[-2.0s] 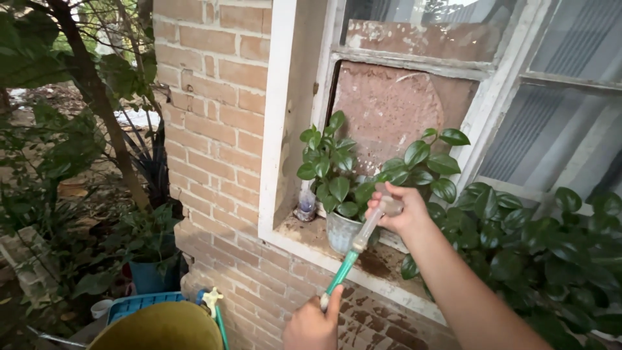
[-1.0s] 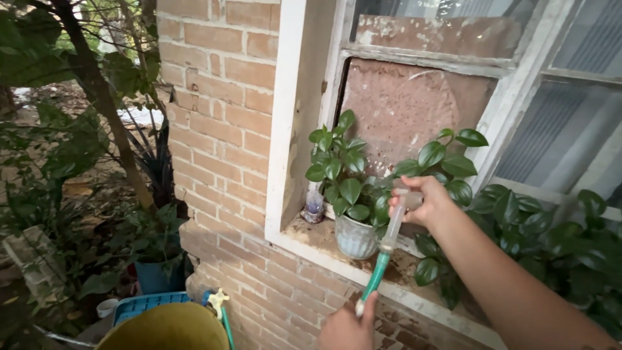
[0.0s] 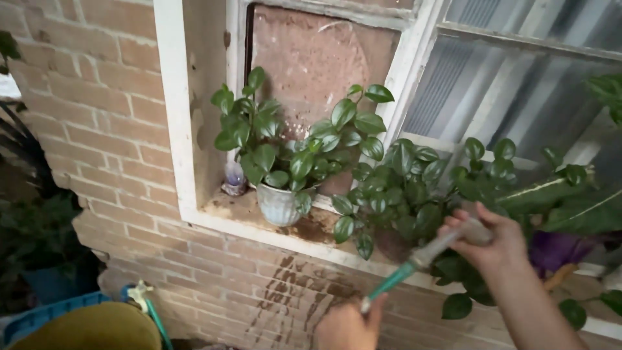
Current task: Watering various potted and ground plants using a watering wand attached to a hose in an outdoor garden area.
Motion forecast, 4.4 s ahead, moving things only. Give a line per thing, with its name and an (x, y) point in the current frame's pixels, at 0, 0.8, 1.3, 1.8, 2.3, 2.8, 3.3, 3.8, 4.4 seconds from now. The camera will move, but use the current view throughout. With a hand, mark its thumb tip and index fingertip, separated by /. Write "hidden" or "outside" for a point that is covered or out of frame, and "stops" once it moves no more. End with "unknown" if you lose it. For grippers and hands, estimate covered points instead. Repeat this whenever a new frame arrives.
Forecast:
grey and green hose spray wand: (421, 259) (438, 261) (438, 264) (438, 267) (435, 264) (435, 265) (440, 272) (558, 282) (584, 266)
left hand: (384, 293)/(360, 327) (418, 310)/(393, 339) (419, 310)/(395, 345) (419, 314)/(396, 337) (417, 314)/(397, 344) (417, 311)/(397, 345) (418, 319)/(394, 338) (517, 314)/(479, 330) (562, 295)/(533, 316)
right hand: (476, 206)/(474, 211) (464, 213)/(461, 209) (464, 214)/(465, 211) (462, 212)/(460, 214) (458, 204)/(459, 208) (459, 206)/(459, 209) (470, 212)/(468, 218) outside outside/(616, 218)

